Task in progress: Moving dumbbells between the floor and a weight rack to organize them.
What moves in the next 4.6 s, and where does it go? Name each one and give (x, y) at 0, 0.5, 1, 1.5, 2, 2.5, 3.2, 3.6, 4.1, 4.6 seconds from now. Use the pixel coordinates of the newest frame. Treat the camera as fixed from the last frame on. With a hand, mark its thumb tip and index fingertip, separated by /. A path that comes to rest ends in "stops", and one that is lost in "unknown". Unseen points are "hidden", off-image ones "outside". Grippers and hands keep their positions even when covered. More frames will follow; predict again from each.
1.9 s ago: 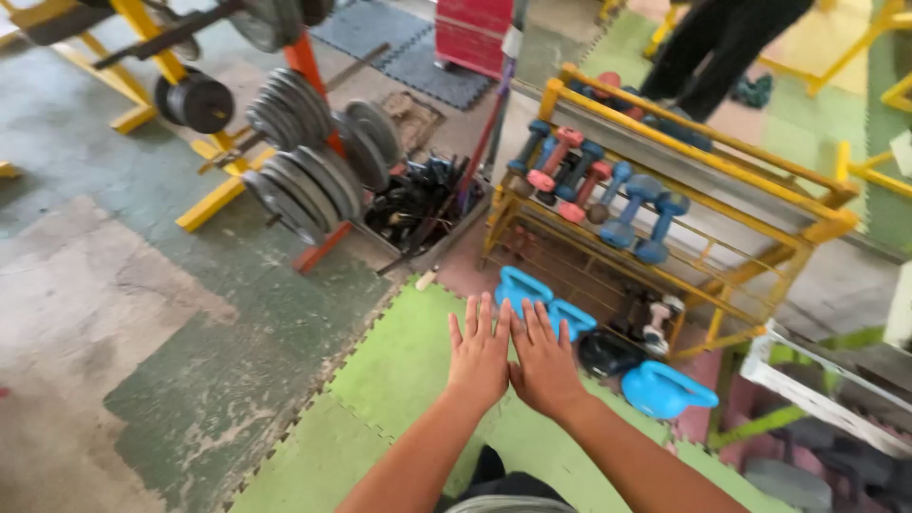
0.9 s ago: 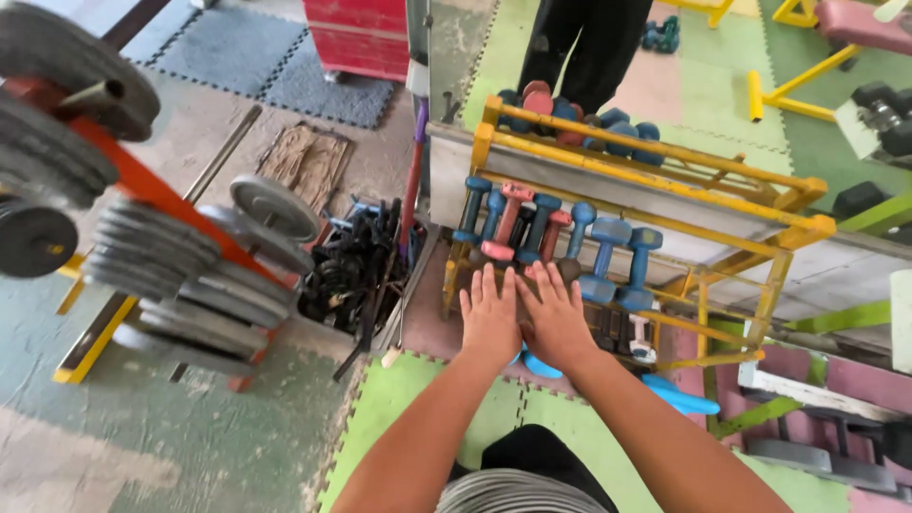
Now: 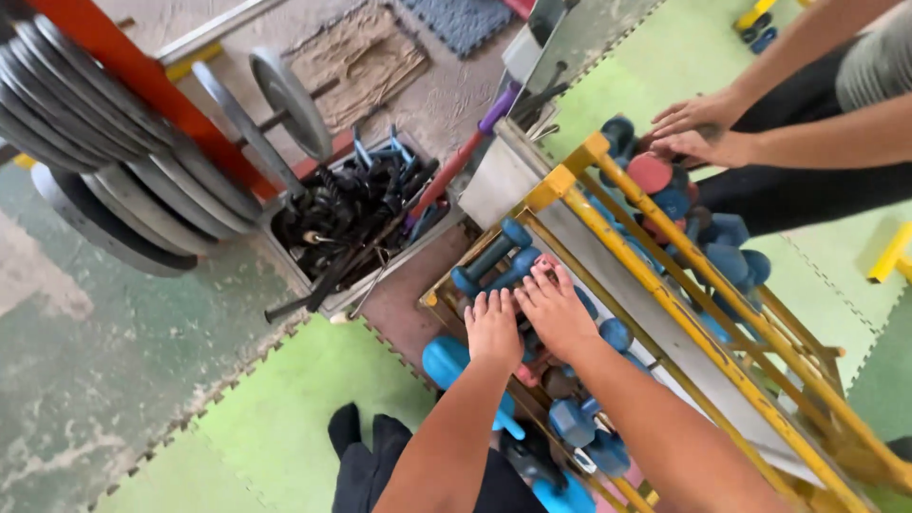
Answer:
pink dumbbell: (527, 286) (511, 306) (462, 335) (333, 437) outside outside outside outside outside outside
left hand: (514, 333)/(504, 288) (499, 320)/(500, 306) (448, 372)/(441, 353) (304, 506)/(301, 492) outside outside outside outside outside outside
right hand: (535, 313)/(522, 288) (526, 298)/(517, 285) (470, 332)/(467, 327) (307, 465)/(295, 467) outside outside outside outside outside outside

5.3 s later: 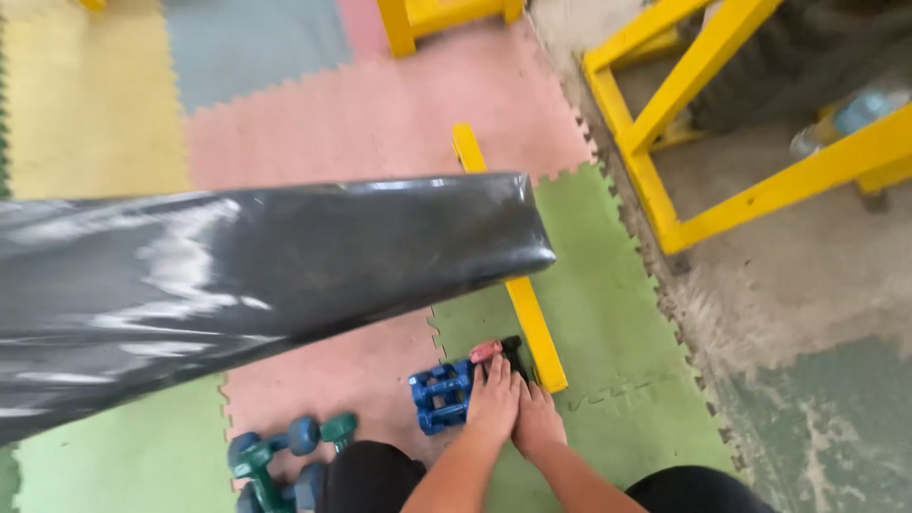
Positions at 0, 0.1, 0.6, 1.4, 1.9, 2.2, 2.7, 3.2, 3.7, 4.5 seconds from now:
left hand: (514, 399)/(514, 375) (521, 408)/(521, 380) outside outside outside unknown
right hand: (518, 414)/(524, 376) (525, 433)/(533, 388) outside outside unknown

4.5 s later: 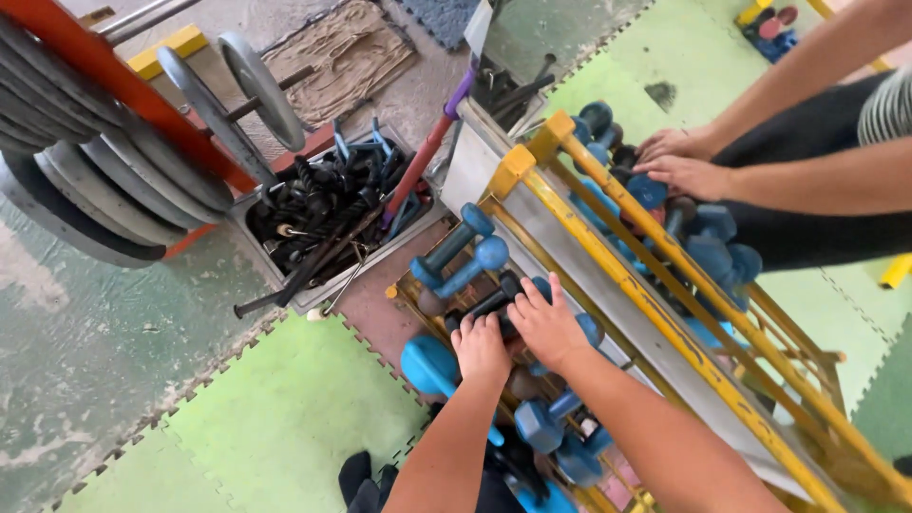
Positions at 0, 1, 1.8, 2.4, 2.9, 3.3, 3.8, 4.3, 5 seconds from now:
dark teal dumbbell: (509, 319) (321, 418) outside outside outside outside outside outside outside
left hand: (512, 343)/(491, 312) (312, 447)/(301, 431) outside outside outside outside outside outside outside
right hand: (527, 328)/(516, 307) (340, 416)/(320, 402) outside outside outside outside outside outside outside

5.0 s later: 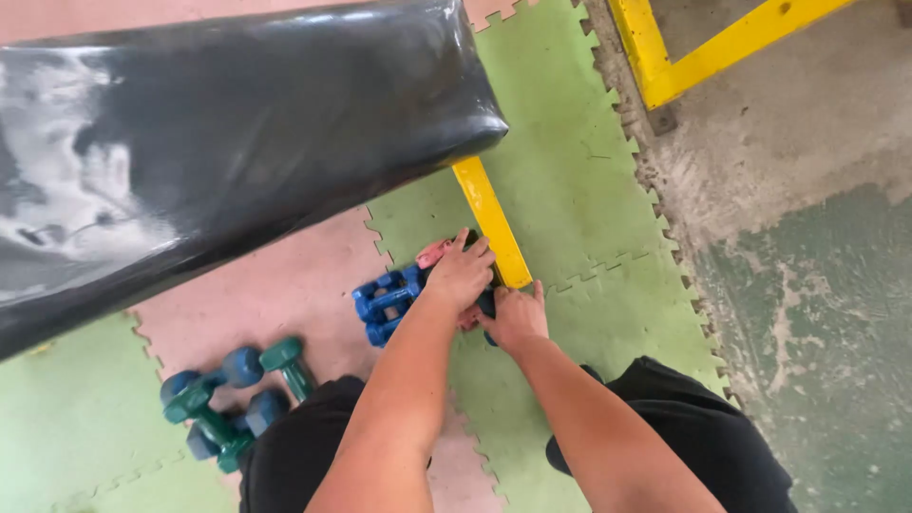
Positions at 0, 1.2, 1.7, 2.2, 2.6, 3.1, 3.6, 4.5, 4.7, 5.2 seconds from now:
dark teal dumbbell: (486, 296) (494, 316) stops
left hand: (478, 284)/(479, 277) (561, 473)/(568, 402) outside outside outside outside outside outside outside outside
right hand: (481, 318)/(501, 305) (578, 510)/(593, 423) outside outside outside outside outside outside outside outside

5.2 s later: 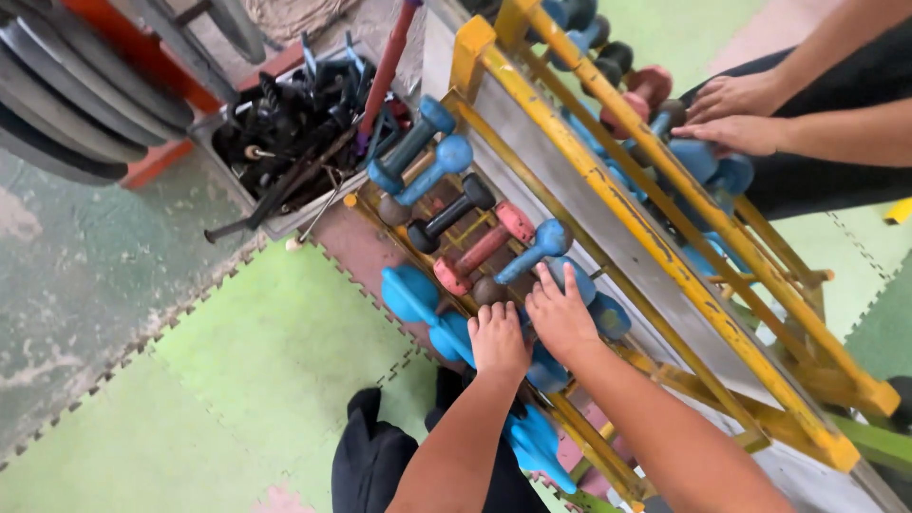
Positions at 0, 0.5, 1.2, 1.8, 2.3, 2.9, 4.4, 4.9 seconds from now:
large blue hex dumbbell: (539, 331) (520, 313) (255, 449) outside outside outside outside outside
left hand: (528, 344)/(509, 303) (507, 330)/(504, 315) outside outside outside outside outside outside
right hand: (541, 315)/(534, 293) (530, 304)/(528, 296) (217, 492)/(214, 486) outside outside outside outside outside

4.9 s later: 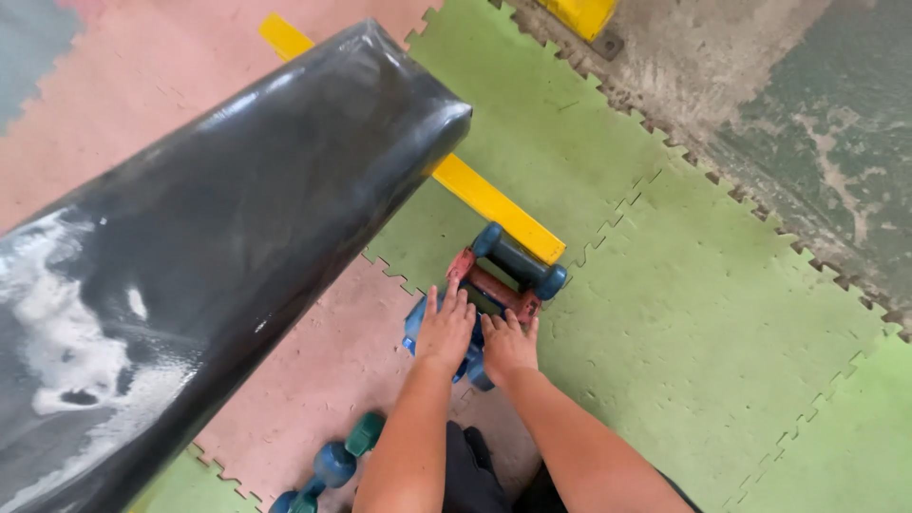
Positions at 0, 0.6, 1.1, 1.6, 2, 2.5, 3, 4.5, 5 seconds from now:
left hand: (463, 324)/(470, 300) (526, 451)/(529, 400) outside unknown
right hand: (489, 344)/(486, 314) (548, 468)/(543, 410) outside unknown

